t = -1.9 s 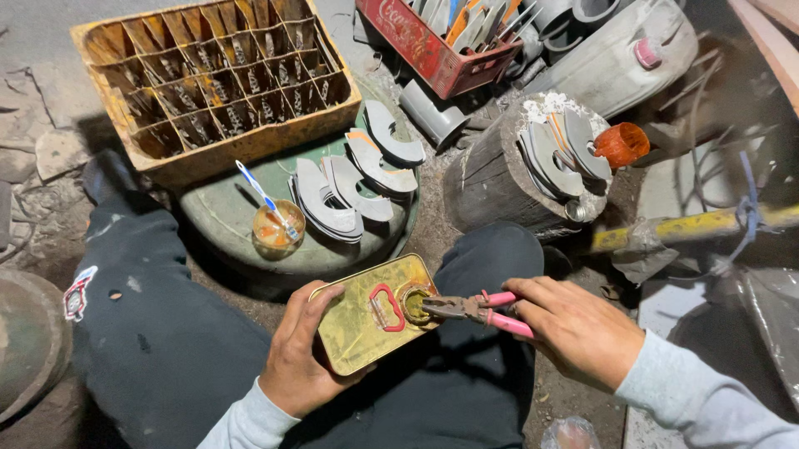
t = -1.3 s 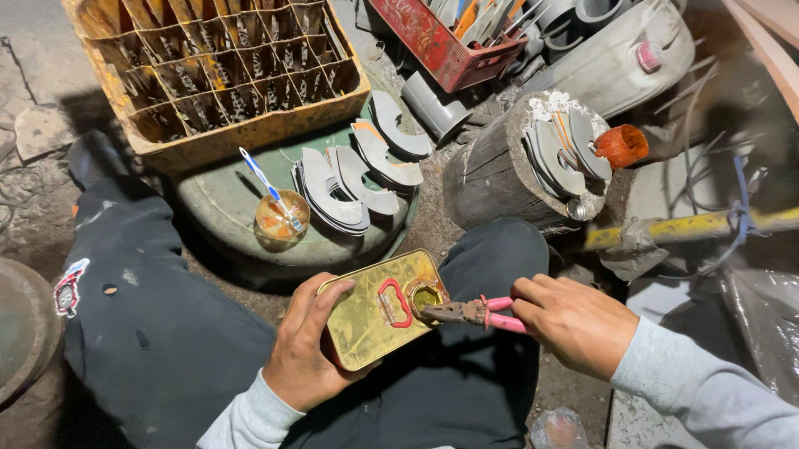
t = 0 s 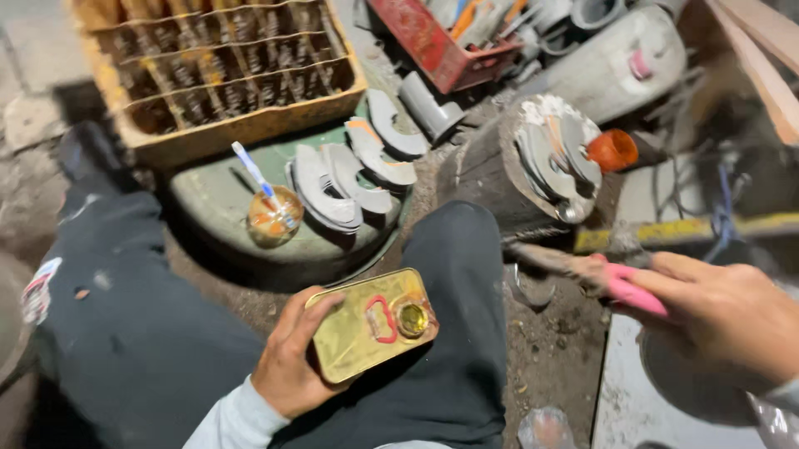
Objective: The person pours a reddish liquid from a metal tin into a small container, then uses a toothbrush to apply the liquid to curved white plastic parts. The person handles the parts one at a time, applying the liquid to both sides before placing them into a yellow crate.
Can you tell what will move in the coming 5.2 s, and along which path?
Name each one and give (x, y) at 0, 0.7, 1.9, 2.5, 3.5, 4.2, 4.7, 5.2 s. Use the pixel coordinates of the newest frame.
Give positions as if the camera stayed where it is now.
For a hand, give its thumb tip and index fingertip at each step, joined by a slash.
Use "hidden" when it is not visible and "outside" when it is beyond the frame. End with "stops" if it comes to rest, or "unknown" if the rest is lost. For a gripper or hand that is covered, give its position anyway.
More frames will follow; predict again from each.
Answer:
orange metal tin with gold top: (371, 324) (338, 317) (336, 327) (348, 334) (310, 328) (143, 257) (128, 250) (120, 249)
pink-handled pliers: (597, 276) (448, 307) (440, 309) (453, 321) (535, 237) (498, 218) (468, 225) (460, 227)
small metal inner seal plug: (412, 318) (386, 299) (380, 310) (399, 313) (478, 192) (465, 166) (429, 177) (421, 181)
left hand: (360, 367)/(340, 294) (343, 362)/(302, 295) (334, 376)/(296, 307) (341, 385)/(310, 309) (308, 384)/(250, 304) (159, 289)/(124, 198) (172, 276)/(169, 179) (188, 274)/(200, 178)
right hand: (633, 314)/(600, 274) (490, 335)/(495, 308) (485, 335)/(482, 306) (504, 343)/(479, 309) (556, 278)/(545, 249) (490, 248)/(493, 260) (462, 255)/(464, 257) (457, 256)/(459, 252)

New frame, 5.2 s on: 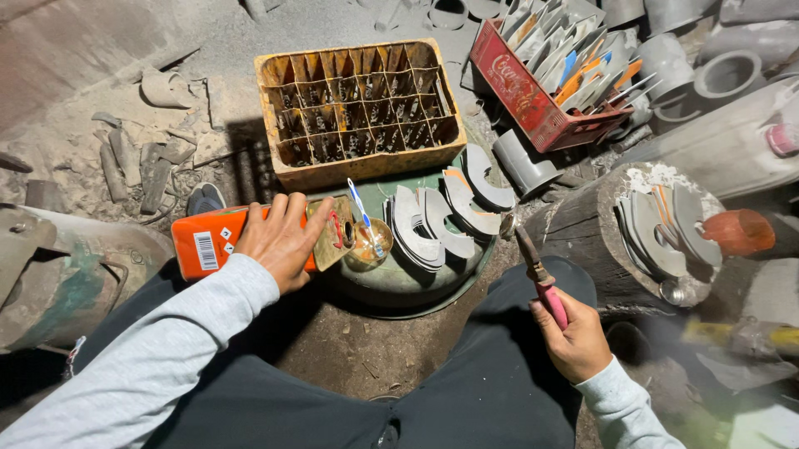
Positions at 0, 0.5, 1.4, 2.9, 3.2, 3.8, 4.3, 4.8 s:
pink-handled pliers: (541, 277) (474, 255) (461, 255) stops
small metal inner seal plug: (508, 226) (436, 211) (424, 213) stops
left hand: (298, 270)/(325, 195) (311, 279)/(338, 199) stops
right hand: (533, 305)/(536, 301) (472, 282)/(475, 271) (460, 282)/(464, 273) stops

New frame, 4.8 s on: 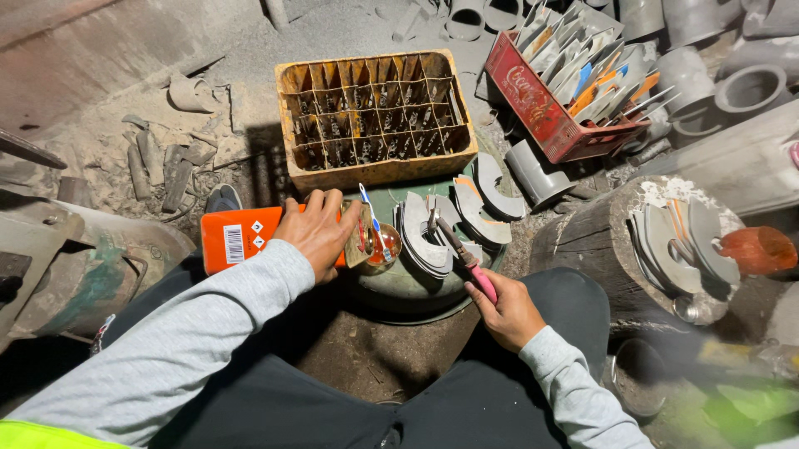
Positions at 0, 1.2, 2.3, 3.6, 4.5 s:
orange metal tin with gold top: (282, 237) (314, 239) (309, 238) (314, 254) (357, 292)
pink-handled pliers: (471, 259) (438, 249) (439, 250) (424, 243) (434, 291)
small metal inner seal plug: (433, 218) (396, 214) (397, 218) (359, 235) (408, 267)
left hand: (327, 276)/(353, 199) (308, 282)/(290, 207) (306, 278)/(280, 204) (315, 299)/(279, 231) (358, 339)/(321, 273)
right hand: (470, 287)/(471, 275) (443, 275)/(450, 288) (436, 275)/(447, 291) (436, 283)/(440, 265) (453, 339)/(454, 318)

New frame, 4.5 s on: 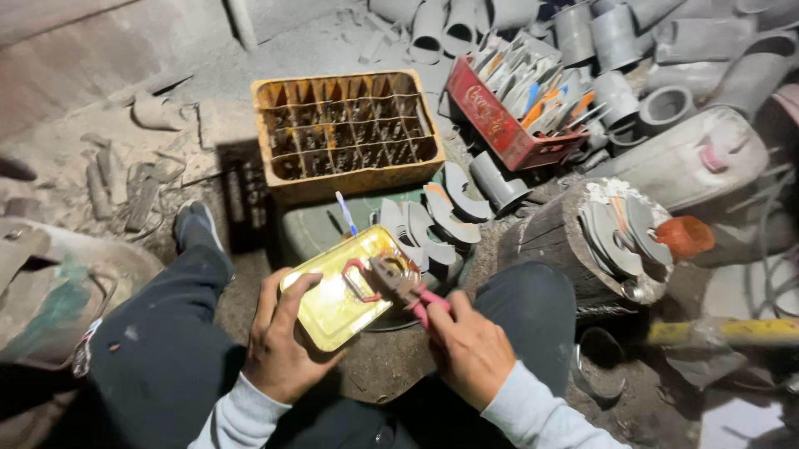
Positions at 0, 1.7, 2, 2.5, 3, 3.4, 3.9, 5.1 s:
orange metal tin with gold top: (343, 292) (380, 294) (390, 308) (394, 316) (376, 334) (381, 351) (429, 343) (583, 346)
pink-handled pliers: (412, 294) (558, 433) stops
small metal inner seal plug: (390, 267) (399, 298) (435, 290) (439, 301) hidden hidden hidden hidden
round gold screw cap: (637, 291) (637, 291) (648, 310) (488, 317) (427, 320) (429, 335) hidden hidden
left hand: (345, 338)/(309, 274) (393, 338)/(370, 275) (384, 353)/(359, 284) (390, 366)/(360, 293) (379, 387)/(347, 310) (385, 402)/(349, 321) (432, 392)/(412, 295) (254, 321)/(246, 284)
right hand: (434, 331)/(434, 311) (610, 341)/(633, 340) (639, 311)/(645, 307) (516, 318)/(509, 306) (455, 317)/(440, 294) (441, 351)/(425, 323) (462, 400)/(454, 264) (600, 381)/(648, 336)

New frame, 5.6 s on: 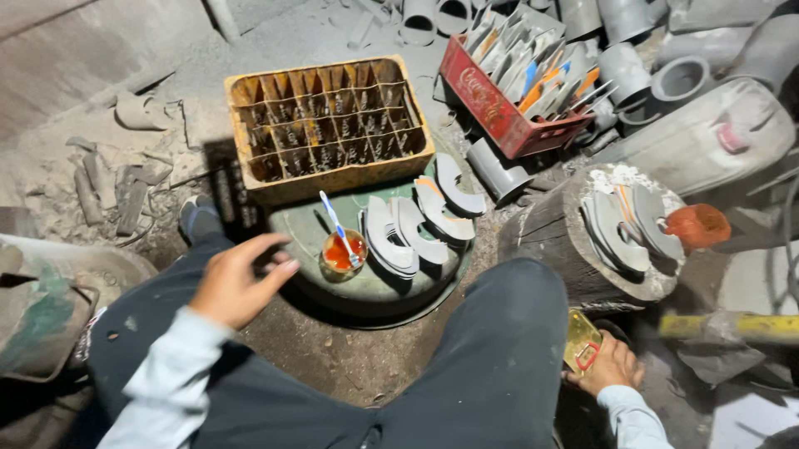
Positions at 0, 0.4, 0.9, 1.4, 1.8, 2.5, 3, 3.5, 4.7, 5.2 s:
blue and white toothbrush: (340, 229) (340, 229) (340, 229) (340, 229) (340, 229) (340, 229) (332, 204) hidden (374, 254) (350, 242)
curved white plastic part with brown stain: (381, 239) (381, 239) (398, 233) (392, 228) (346, 190) (276, 178) (283, 177) (308, 169) (315, 162) (299, 153)
yellow compartment crate: (328, 126) (328, 126) (328, 126) (328, 126) (345, 126) (339, 133) (330, 127) stops
left hand: (293, 266)/(286, 238) (371, 350)/(368, 339) (397, 234)/(387, 227) (388, 233)/(380, 224) (341, 194)/(331, 188) (276, 180)/(264, 180) (285, 181)/(288, 177) (277, 172)/(311, 172) (282, 168)/(312, 167) (273, 177)/(300, 164)
right hand: (564, 376)/(605, 328) (612, 350)/(625, 328) (454, 248)/(452, 231) (463, 271)/(461, 254) (414, 203)/(409, 182) (389, 200)/(382, 179) (354, 224)/(342, 218) (352, 234)/(363, 236) (394, 247)/(391, 238) (348, 200)/(343, 192)

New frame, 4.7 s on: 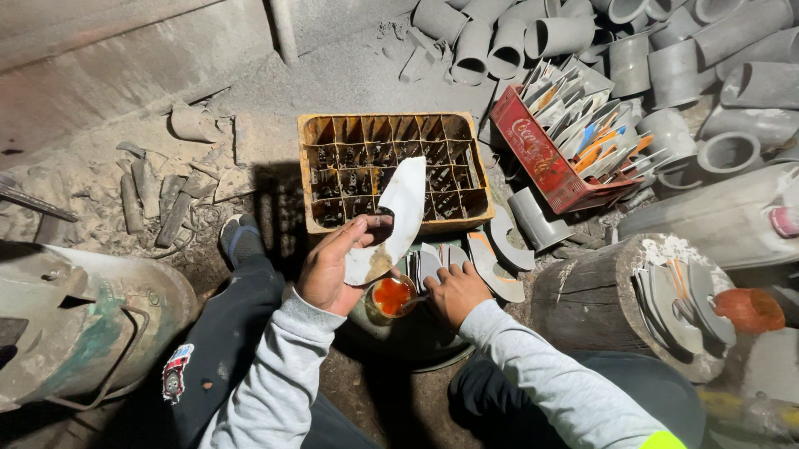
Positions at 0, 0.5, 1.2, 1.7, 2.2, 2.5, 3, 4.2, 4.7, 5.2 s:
blue and white toothbrush: (417, 299) (413, 301) (413, 280) (413, 280) (413, 280) (413, 280) (407, 286) (412, 292) (422, 294) (438, 338)
curved white plastic part with brown stain: (399, 224) (377, 208) (251, 278) (210, 294) (266, 283) (299, 266) (307, 271) (330, 266) (355, 237) (352, 234)
left hand: (356, 220)/(385, 221) (344, 227)/(368, 212) (197, 245)/(239, 251) (157, 265)/(192, 266) (210, 261)/(258, 259) (272, 287)/(296, 285) (280, 291)/(297, 282) (337, 279)/(336, 279) (343, 252)/(354, 245) (336, 247)/(349, 242)
right hand: (438, 293)/(433, 282) (413, 255)/(407, 244) (283, 285)/(291, 306) (326, 346)/(337, 356) (299, 308)/(296, 316) (326, 305)/(318, 315) (417, 266)/(419, 262) (434, 309)/(429, 298) (436, 310)/(436, 296) (454, 347)/(444, 331)

